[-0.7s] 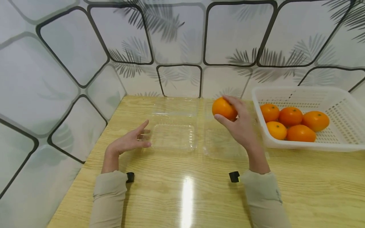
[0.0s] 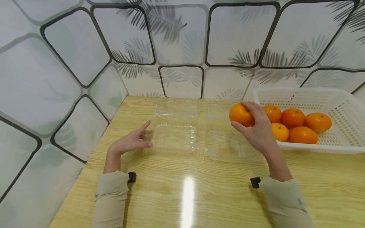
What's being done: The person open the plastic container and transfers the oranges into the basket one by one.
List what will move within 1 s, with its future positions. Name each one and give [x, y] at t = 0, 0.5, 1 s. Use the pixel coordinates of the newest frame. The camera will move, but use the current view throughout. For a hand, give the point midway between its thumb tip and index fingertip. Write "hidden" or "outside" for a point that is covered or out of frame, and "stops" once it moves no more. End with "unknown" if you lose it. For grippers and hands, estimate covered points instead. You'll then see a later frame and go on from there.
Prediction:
orange: [242, 115] [268, 116] [301, 115]
right hand: [237, 113] [263, 112] [297, 109]

